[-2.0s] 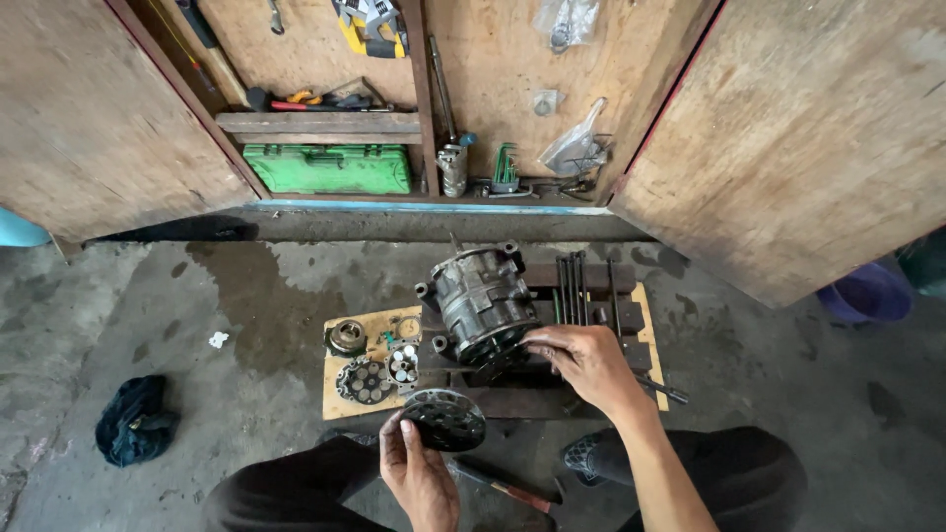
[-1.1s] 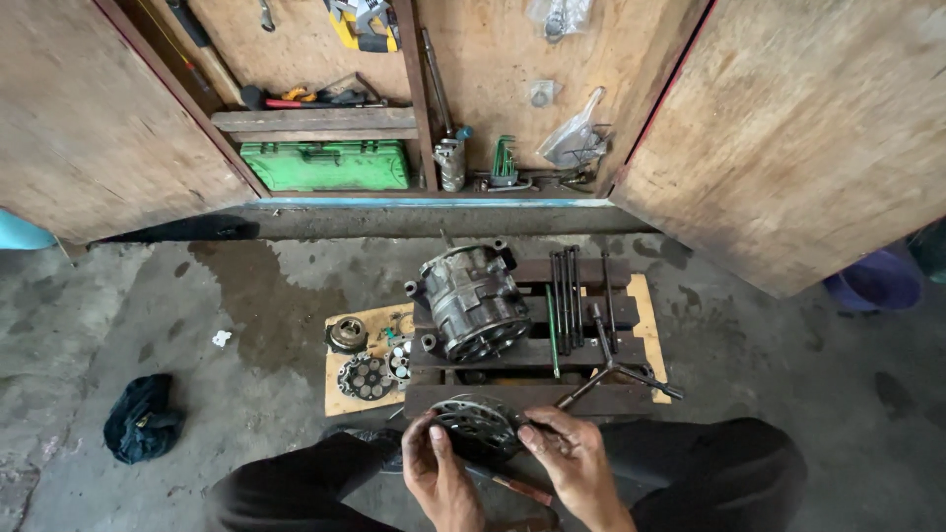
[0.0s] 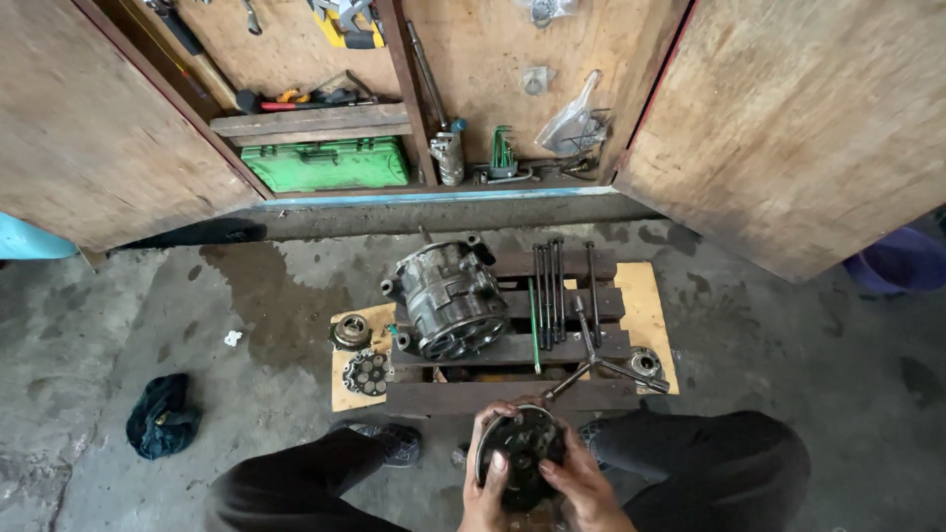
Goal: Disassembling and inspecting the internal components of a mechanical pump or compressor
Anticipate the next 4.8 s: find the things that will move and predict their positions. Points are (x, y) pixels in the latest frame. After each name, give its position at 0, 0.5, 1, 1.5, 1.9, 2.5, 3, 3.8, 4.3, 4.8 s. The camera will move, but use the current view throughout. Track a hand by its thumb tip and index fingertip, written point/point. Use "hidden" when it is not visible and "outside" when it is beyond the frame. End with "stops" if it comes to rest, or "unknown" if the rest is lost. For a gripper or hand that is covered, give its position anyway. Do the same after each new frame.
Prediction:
round steel valve plate: (520, 455) (528, 457) (432, 458) (421, 460) (416, 462) (408, 464) (409, 466) (423, 461) (487, 422) (494, 411)
thin dark reed valve disc: (522, 455) (530, 457) (433, 458) (423, 460) (418, 462) (409, 464) (410, 466) (424, 461) hidden hidden
left hand: (506, 458)/(514, 413) (518, 453)/(526, 414) (408, 460)/(408, 419) (400, 463)/(401, 421) (394, 465)/(394, 423) (387, 467)/(384, 426) (385, 469)/(386, 426) (391, 461)/(396, 421) (433, 430)/(408, 377) (470, 364)/(445, 312)
right hand: (540, 469)/(530, 424) (553, 476)/(551, 430) (488, 368)/(495, 365) (481, 364)/(480, 358) (465, 365)/(471, 358) (455, 353)/(453, 347) (453, 350)/(456, 342) (454, 417)/(459, 394) (511, 444)/(506, 423) (505, 405)/(510, 409)

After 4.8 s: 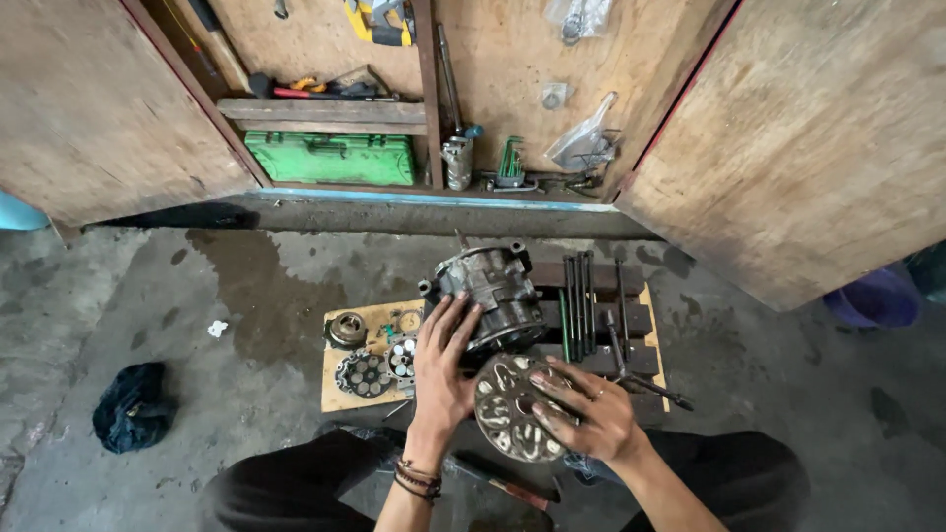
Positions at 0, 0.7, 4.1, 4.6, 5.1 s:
round steel valve plate: (525, 408) (524, 422) (582, 349) (576, 346) hidden
right hand: (535, 403)/(542, 406) (528, 408)/(539, 409) (590, 355)/(595, 361) (585, 382)/(588, 388) (617, 404)/(613, 400)

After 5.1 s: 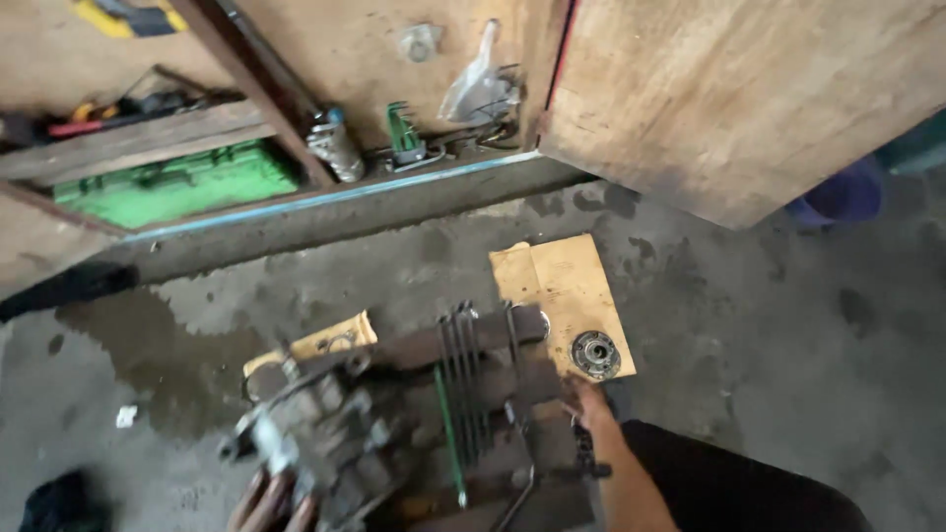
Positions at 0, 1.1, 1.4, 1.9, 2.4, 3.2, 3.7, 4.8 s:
metal compressor body: (328, 443) (328, 443) (328, 443) (328, 443) (328, 443) (337, 455) (335, 465) (317, 479)
Y-shaped socket wrench: (582, 451) (524, 506) (518, 512) outside outside outside outside outside
left hand: (315, 499)/(315, 496) outside outside outside outside outside outside outside/(239, 521)
right hand: (571, 376)/(567, 371) (510, 491)/(542, 482) (513, 502)/(539, 491) outside outside (449, 529)/(410, 522) outside/(400, 529) (485, 521)/(513, 463)

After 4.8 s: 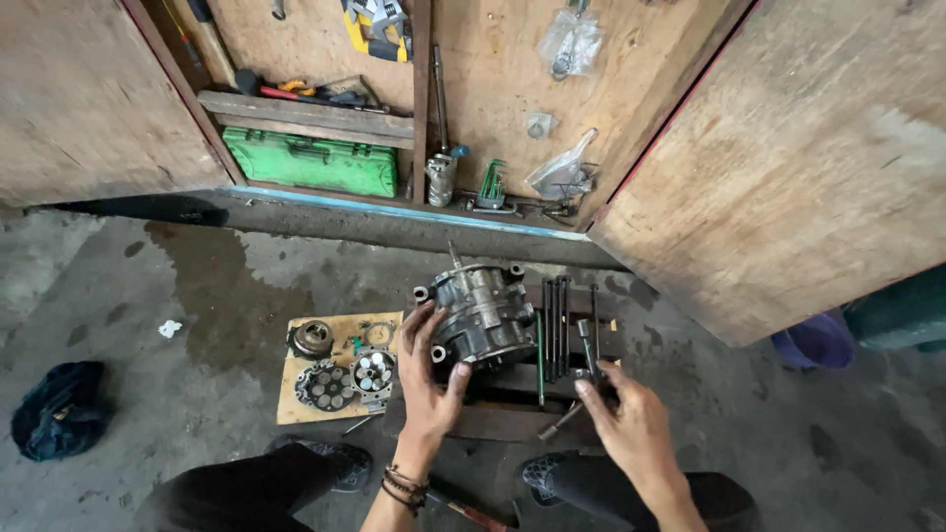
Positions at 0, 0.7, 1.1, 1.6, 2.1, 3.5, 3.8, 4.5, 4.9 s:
Y-shaped socket wrench: (599, 384) (578, 393) stops
left hand: (471, 362)/(444, 312) (443, 345)/(413, 309) (446, 344)/(412, 307) (439, 350)/(411, 302) (436, 359)/(412, 300) (437, 292)/(445, 296) (436, 293)/(445, 295) (414, 293)/(425, 294) (423, 295)/(431, 298)
right hand: (580, 387)/(598, 364) (562, 393)/(578, 373) (559, 400)/(576, 377) (558, 404)/(586, 375) (514, 391)/(562, 337) (449, 373)/(512, 340) (449, 372)/(513, 336) (434, 381)/(494, 348) (435, 385)/(501, 361)

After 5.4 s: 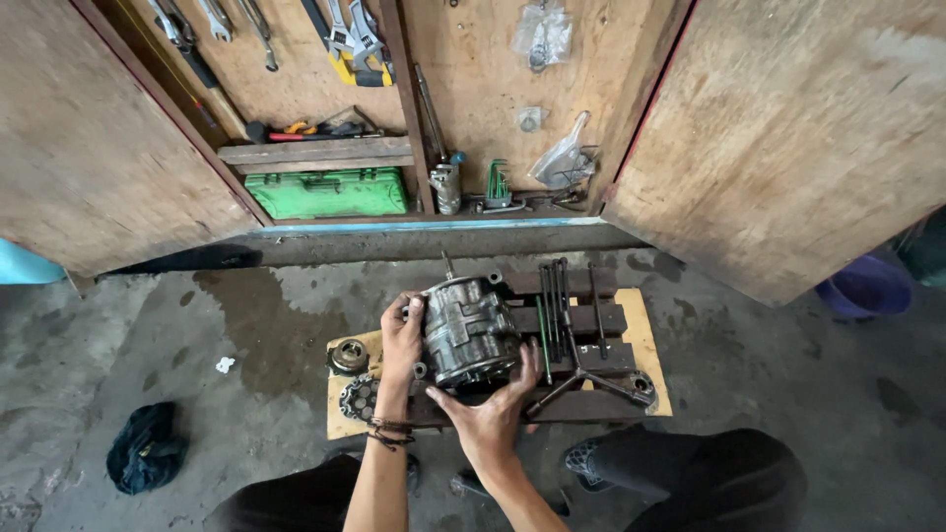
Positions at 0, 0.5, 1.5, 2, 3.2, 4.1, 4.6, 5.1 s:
metal compressor body: (469, 332) (466, 332) (470, 333) (474, 335) (500, 368) (494, 435) (483, 445) (459, 451)
left hand: (418, 300)/(429, 300) (415, 300)/(427, 302) (411, 321)/(419, 308) (418, 334)/(407, 315) (395, 382)/(387, 335) (449, 503)/(408, 410) outside/(449, 493) outside/(400, 378)
right hand: (430, 389)/(522, 348) (432, 383)/(516, 341) (435, 384)/(522, 345) (441, 388)/(522, 346) (563, 401)/(537, 389) (555, 443)/(556, 382) (565, 501)/(548, 423) outside/(521, 456)

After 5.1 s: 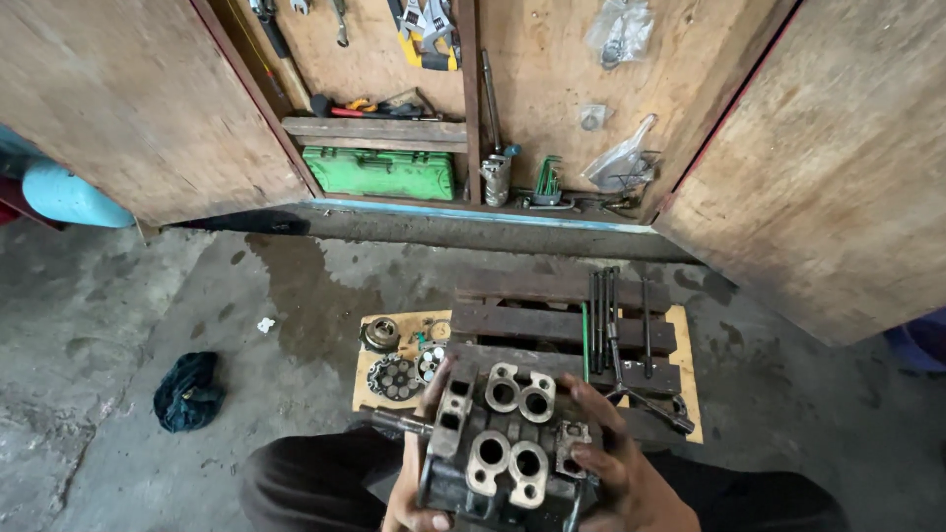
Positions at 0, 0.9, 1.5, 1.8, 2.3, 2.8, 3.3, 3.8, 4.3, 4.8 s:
metal compressor body: (506, 443) (527, 453) (538, 455) (536, 450) (534, 419) (535, 387) (536, 378) (539, 372) (543, 374) (537, 370)
left hand: (446, 521)/(453, 362) (462, 377)/(479, 372) (475, 387)/(496, 359) (471, 376)/(489, 342) (481, 474)/(480, 330) (484, 436)/(486, 306) (484, 428)/(493, 307) (485, 420)/(497, 306) (513, 429)/(517, 302) (525, 419)/(505, 296)
right hand: outside/(570, 457) (542, 516)/(570, 387) (554, 518)/(586, 396) (557, 505)/(588, 393) (551, 479)/(583, 358) (558, 448)/(574, 337) (558, 439)/(574, 333) (561, 435)/(577, 330) (564, 436)/(591, 330) (551, 426)/(574, 314)

